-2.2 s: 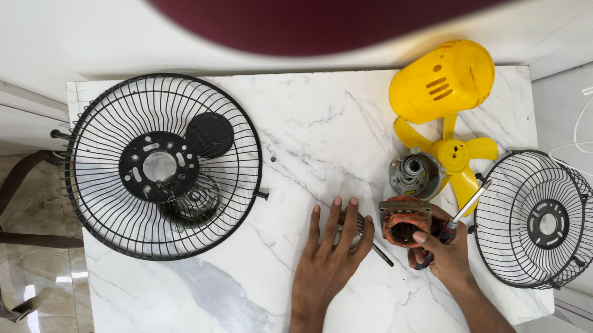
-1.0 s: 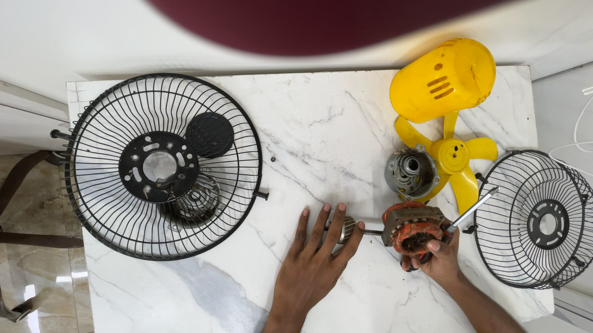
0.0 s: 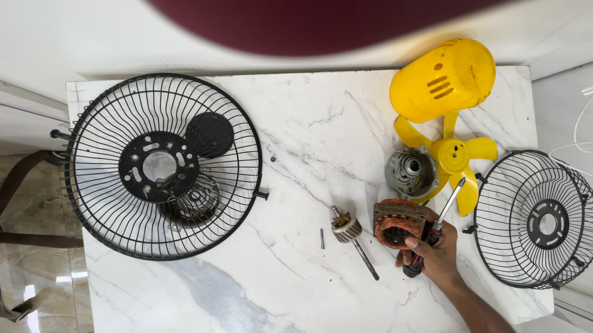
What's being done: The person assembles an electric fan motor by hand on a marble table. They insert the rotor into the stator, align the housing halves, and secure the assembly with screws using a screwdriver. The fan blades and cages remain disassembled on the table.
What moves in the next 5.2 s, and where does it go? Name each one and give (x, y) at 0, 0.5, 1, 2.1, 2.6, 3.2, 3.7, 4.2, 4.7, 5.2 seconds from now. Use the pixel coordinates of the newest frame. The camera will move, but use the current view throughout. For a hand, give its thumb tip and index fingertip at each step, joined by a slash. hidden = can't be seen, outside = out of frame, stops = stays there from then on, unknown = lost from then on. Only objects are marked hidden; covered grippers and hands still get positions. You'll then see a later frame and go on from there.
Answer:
copper-wound motor stator: (400, 224) (387, 221) (385, 206) (387, 206) (383, 218) (371, 206) (369, 207) (366, 203) stops
red and black screwdriver: (433, 236) (419, 231) (422, 226) (446, 243) (449, 236) (435, 255) (454, 278) (434, 262) (420, 264) (435, 254)
left hand: (359, 256)/(353, 233) (359, 256)/(353, 232) (354, 254)/(350, 230) (362, 207)/(355, 180) (368, 244)/(371, 198) (376, 230)/(345, 188) (371, 231)/(342, 189) (370, 226)/(342, 187) stops
right hand: (407, 237)/(402, 211) (396, 233)/(398, 200) (399, 221)/(401, 194) (455, 238)/(439, 224) (422, 236)/(439, 219) (406, 256)/(426, 234) (423, 273)/(446, 256) (401, 259)/(415, 237) (387, 260)/(405, 237) (408, 251)/(423, 228)

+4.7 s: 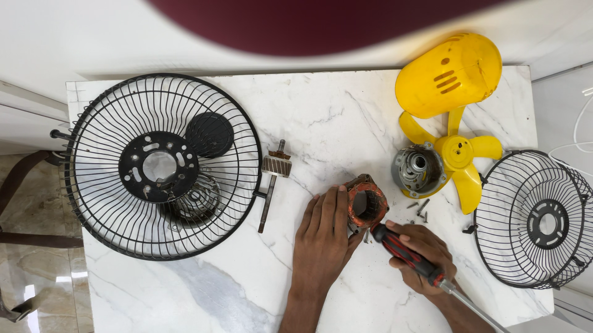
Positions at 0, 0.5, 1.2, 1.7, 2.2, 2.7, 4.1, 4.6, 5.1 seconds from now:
copper-wound motor stator: (365, 203) (365, 203) (364, 208) (364, 211) (364, 216) (360, 218) (365, 225) (359, 214) (357, 223)
red and black screwdriver: (420, 265) (435, 255) (440, 249) (465, 241) (454, 220) (441, 214) (440, 295) (442, 237) (453, 222)
left hand: (367, 226)/(341, 188) (367, 225)/(339, 188) (382, 237)/(337, 197) (372, 243)/(343, 181) (378, 240)/(346, 182) (357, 246)/(342, 188) (363, 260)/(354, 200) (376, 249)/(335, 199) (358, 249)/(337, 196)
right hand: (387, 260)/(405, 238) (408, 252)/(423, 229) (402, 241)/(423, 221) (441, 236)/(447, 216) (430, 221)/(419, 207) (419, 220)/(402, 206) (415, 278)/(420, 256) (415, 236)/(407, 218) (444, 223)/(416, 214)

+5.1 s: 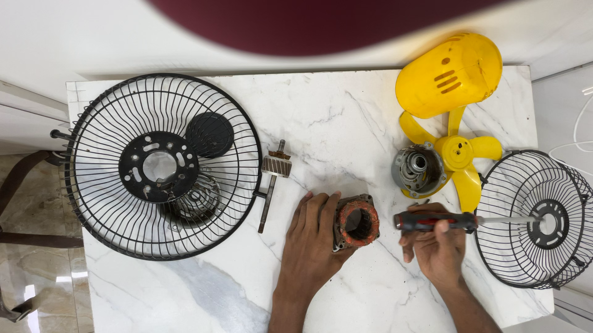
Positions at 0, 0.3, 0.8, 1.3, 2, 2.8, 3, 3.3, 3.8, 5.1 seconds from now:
red and black screwdriver: (452, 221) (446, 230) (429, 263) (446, 229) (431, 234) (444, 242) (432, 243) (445, 233) (424, 223) (423, 230)
left hand: (358, 248)/(336, 195) (365, 232)/(332, 197) (364, 248)/(334, 198) (358, 247)/(344, 190) (351, 246)/(335, 199) (351, 247)/(334, 201) (352, 249)/(336, 203) (351, 250)/(336, 202) (351, 251)/(335, 203) (346, 246)/(332, 194)
right hand: (443, 222)/(416, 213) (430, 233)/(410, 214) (398, 259)/(404, 229) (431, 232)/(408, 214) (409, 235)/(395, 215) (426, 247)/(408, 221) (407, 246)/(396, 223) (430, 236)/(410, 217) (412, 227)/(387, 225) (403, 237)/(410, 218)

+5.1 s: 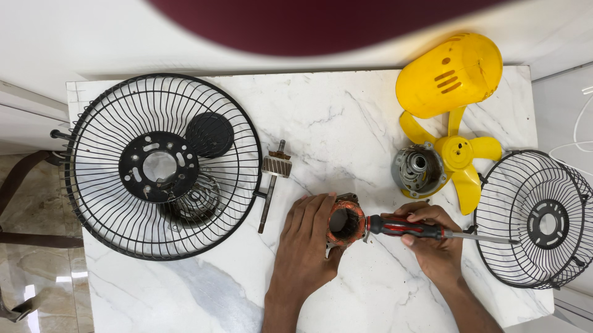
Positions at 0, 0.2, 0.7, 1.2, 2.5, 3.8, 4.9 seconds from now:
copper-wound motor stator: (346, 221) (345, 221) (346, 225) (345, 225) (350, 229) (351, 234) (343, 220)
red and black screwdriver: (423, 230) (422, 218) (417, 220) (420, 211) (425, 216) (437, 225) (394, 220)
left hand: (346, 246)/(332, 194) (343, 247)/(330, 194) (344, 249)/(331, 201) (342, 251)/(334, 206) (363, 254)/(330, 201) (365, 261)/(326, 201) (338, 259)/(324, 276)
right hand: (403, 237)/(410, 218) (422, 221)/(428, 194) (420, 218)/(434, 203) (434, 211)/(447, 198) (438, 219)/(449, 204) (445, 231)/(469, 225) (391, 224)/(399, 210)

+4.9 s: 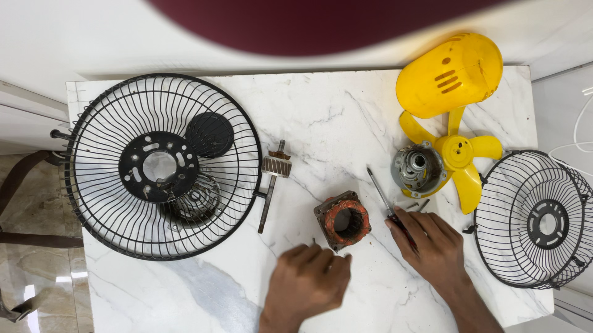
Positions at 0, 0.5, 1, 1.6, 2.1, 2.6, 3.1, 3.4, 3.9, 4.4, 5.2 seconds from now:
copper-wound motor stator: (344, 220) (344, 220) (344, 220) (346, 220) (349, 224) (346, 223) (346, 223) (347, 223) (350, 224) (318, 218) (317, 217)
grey metal motor housing: (418, 169) (418, 169) (418, 169) (418, 169) (418, 169) (418, 169) (418, 167) (423, 183) (394, 206) (367, 215) (373, 220)
left hand: (339, 259)/(325, 276) (333, 262)/(335, 259) (360, 263)/(359, 258) (347, 248)/(324, 196) (368, 265)/(323, 203) (309, 228)/(311, 211) (295, 219)/(298, 200) (305, 241)/(323, 199) (357, 257)/(336, 192) (336, 243)/(308, 204) (364, 246)/(361, 223)
right hand: (392, 224)/(400, 210) (386, 244)/(390, 241) (380, 268)/(374, 251) (370, 261)/(360, 245) (383, 257)/(376, 247) (413, 225)/(413, 222) (428, 199)/(423, 186) (437, 208)/(429, 205) (403, 229)/(399, 227) (386, 239)/(381, 231) (389, 241)/(385, 235)

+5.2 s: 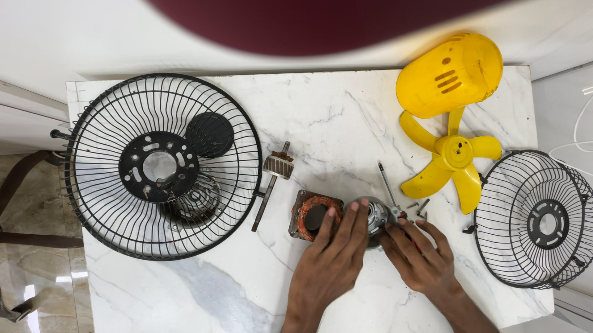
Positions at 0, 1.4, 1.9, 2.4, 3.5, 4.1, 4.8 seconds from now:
grey metal motor housing: (372, 220) (373, 227) (387, 224) (388, 228) (390, 230) (387, 233) (384, 240)
left hand: (363, 246)/(361, 223) (364, 241)/(360, 228) (379, 253)/(375, 232) (376, 248)/(350, 214) (388, 247)/(372, 222) (381, 247)/(368, 217) (376, 244)/(366, 220)
right hand: (388, 241)/(384, 235) (387, 252)/(382, 241) (406, 241)/(402, 239) (401, 251)/(400, 242) (405, 248)/(394, 230) (413, 245)/(402, 235) (423, 234)/(427, 232)

